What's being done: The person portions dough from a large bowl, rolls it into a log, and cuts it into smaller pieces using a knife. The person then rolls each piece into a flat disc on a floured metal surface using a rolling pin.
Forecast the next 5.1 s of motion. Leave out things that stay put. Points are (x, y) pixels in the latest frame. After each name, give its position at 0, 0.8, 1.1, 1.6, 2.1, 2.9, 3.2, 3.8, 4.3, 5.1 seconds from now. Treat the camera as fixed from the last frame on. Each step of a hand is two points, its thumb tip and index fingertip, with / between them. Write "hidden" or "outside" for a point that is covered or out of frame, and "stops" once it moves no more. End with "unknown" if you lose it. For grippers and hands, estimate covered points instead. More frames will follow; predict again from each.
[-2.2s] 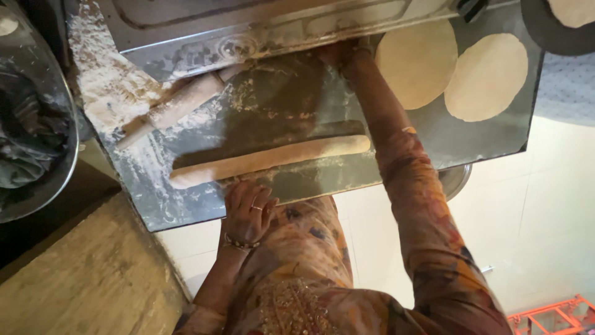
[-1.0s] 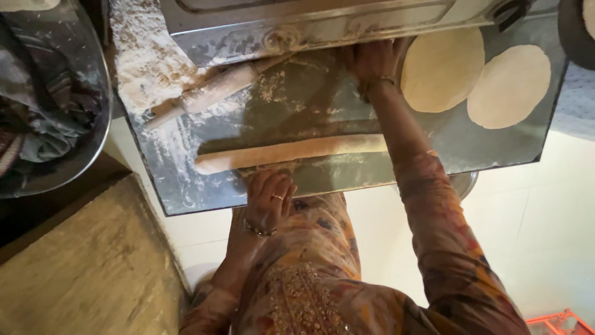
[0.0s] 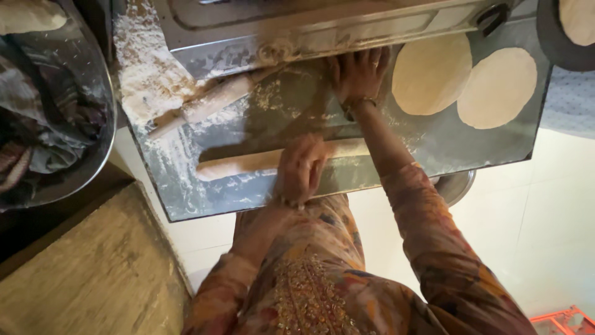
red-bladed knife: hidden (342, 106) (413, 181) (367, 196) (366, 201) (356, 213) (360, 194) (358, 208) (343, 189) (339, 192)
dough log: (284, 159) (284, 159) (289, 177) (290, 192) (292, 189) (284, 197) (291, 190) (285, 193) (282, 186) (284, 183)
small dough piece: hidden hidden hidden hidden hidden (367, 183) (400, 161) (415, 169) stops
left hand: (327, 156)/(318, 138) (304, 98)/(296, 81) (348, 182)/(346, 155) (356, 183)/(358, 166) (354, 182)/(356, 168) (353, 183)/(355, 167) (347, 183)/(349, 166) (348, 184)/(349, 167) (335, 177)/(334, 166) (329, 180)/(329, 164)
right hand: (332, 61)/(351, 36) (373, 135)/(372, 117) (408, 213)/(416, 206) (366, 221)/(369, 223) (359, 229)/(372, 226) (352, 233)/(361, 230) (353, 225)/(364, 221) (343, 234)/(361, 229) (342, 217)/(354, 216) (340, 226)/(352, 221)

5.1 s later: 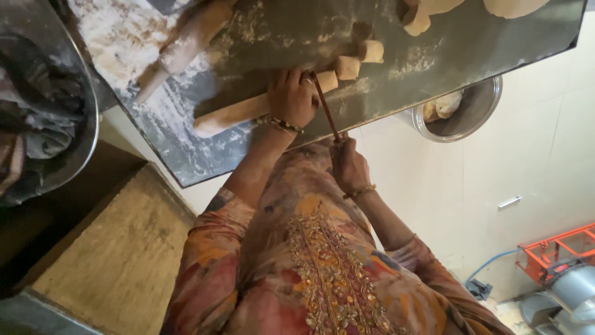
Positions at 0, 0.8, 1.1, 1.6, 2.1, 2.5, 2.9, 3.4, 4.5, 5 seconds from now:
red-bladed knife: (327, 112) (344, 104) (332, 106) (353, 97) (336, 87) (325, 92) (337, 114) (356, 72) (341, 71) (316, 95)
dough log: (262, 104) (252, 103) (256, 101) (257, 95) (268, 82) (262, 90) (259, 95) (280, 78) (269, 82) (269, 85)
small dough piece: (372, 51) (370, 41) (368, 1) hidden hidden hidden hidden hidden hidden hidden
small dough piece: (348, 67) (343, 54) (365, 33) stops
small dough piece: (326, 81) (327, 46) (326, 25) stops
left hand: (313, 99)/(310, 78) (307, 97)/(298, 74) (301, 90)/(296, 74) (308, 89)/(290, 65) (313, 72)/(304, 51) (307, 72)/(302, 58) (307, 79)/(295, 55) (314, 70)/(308, 52) (309, 83)/(300, 57) (297, 80)/(291, 67)
right hand: (334, 149)/(345, 142) (341, 124)/(352, 119) (337, 140)/(347, 132) (348, 136)/(360, 128) (338, 126)/(350, 118) (335, 117)/(343, 112) (342, 138)/(352, 133) (354, 118)/(366, 113) (346, 122)/(357, 119) (324, 125)/(336, 122)

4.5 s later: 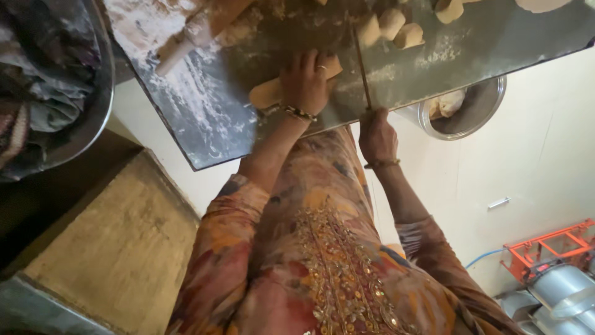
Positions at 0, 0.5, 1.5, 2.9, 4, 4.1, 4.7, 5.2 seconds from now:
red-bladed knife: (363, 74) (336, 98) (330, 107) (334, 121) (335, 126) (331, 120) (357, 73) (357, 73)
dough log: (294, 83) (292, 84) (295, 95) (291, 101) (281, 114) (278, 113) (277, 57) (277, 57)
bunch of dough pieces: hidden hidden (397, 31) (397, 31) (397, 31) (397, 31) (397, 31) (377, 0)
left hand: (333, 85)/(326, 60) (321, 82)/(316, 68) (316, 96)/(310, 78) (310, 99)/(303, 86) (300, 108)/(290, 97) (298, 108)/(287, 95) (333, 60)/(320, 23) (324, 16)/outside
right hand: (365, 125)/(376, 123) (343, 127)/(355, 124) (342, 139)/(352, 130) (345, 147)/(349, 140) (342, 158)/(356, 142) (344, 148)/(357, 134) (396, 62)/(428, 22) (371, 50)/outside

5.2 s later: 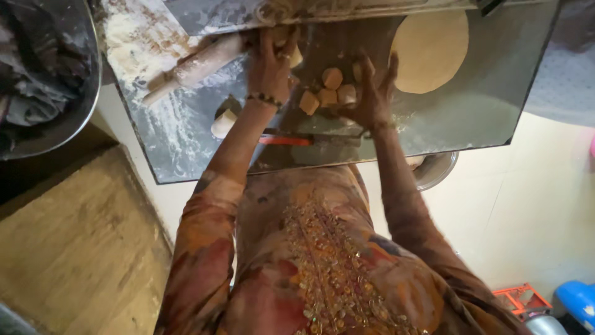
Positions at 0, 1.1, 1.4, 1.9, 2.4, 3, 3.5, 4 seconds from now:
bunch of dough pieces: (330, 88) (286, 104) (170, 32) outside outside hidden hidden hidden
striped grey cloth: (39, 74) (39, 74) (39, 74) (24, 57) outside hidden hidden hidden
left hand: (292, 78)/(290, 36) (290, 107)/(285, 81) (181, 44)/(176, 15) outside outside (264, 85)/(256, 65) (314, 123)/(303, 97) (350, 133)/(341, 108)
right hand: (333, 115)/(363, 62) (320, 98)/(306, 73) (208, 26)/(201, 24) outside outside (393, 119)/(412, 91) (363, 141)/(367, 122) (350, 145)/(349, 133)

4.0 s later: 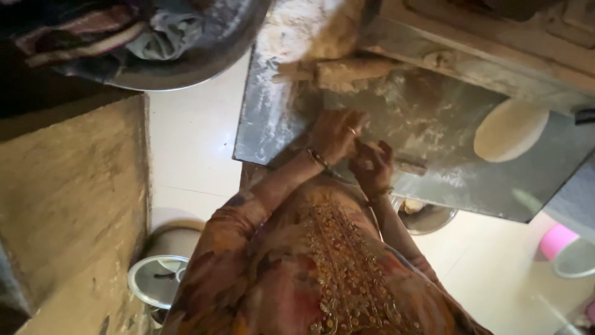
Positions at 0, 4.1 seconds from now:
left hand: (360, 145)/(361, 119) outside
right hand: (355, 157)/(358, 145) outside

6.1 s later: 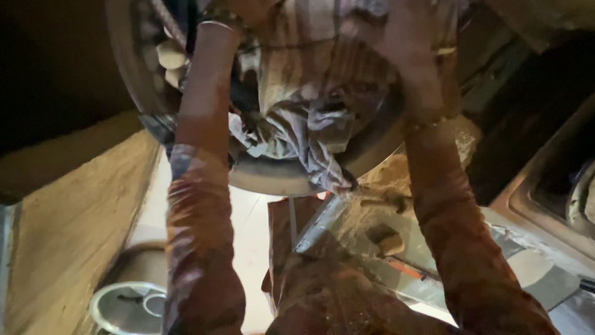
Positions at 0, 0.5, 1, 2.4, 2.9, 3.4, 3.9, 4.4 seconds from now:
striped grey cloth: (307, 74) (309, 80) (309, 89) (269, 121) (223, 139) (223, 139) (219, 123) (221, 111)
small dough piece: (390, 245) (390, 245) (390, 245) (390, 245) (390, 245) (390, 245) (370, 207) hidden
left hand: (276, 9)/(272, 1) (238, 23)/outside (277, 140)/(266, 126) (304, 171)/(293, 156) (330, 174)/(326, 157) (322, 165)/(321, 154) (317, 139)/(313, 134) (313, 118)/(321, 110)

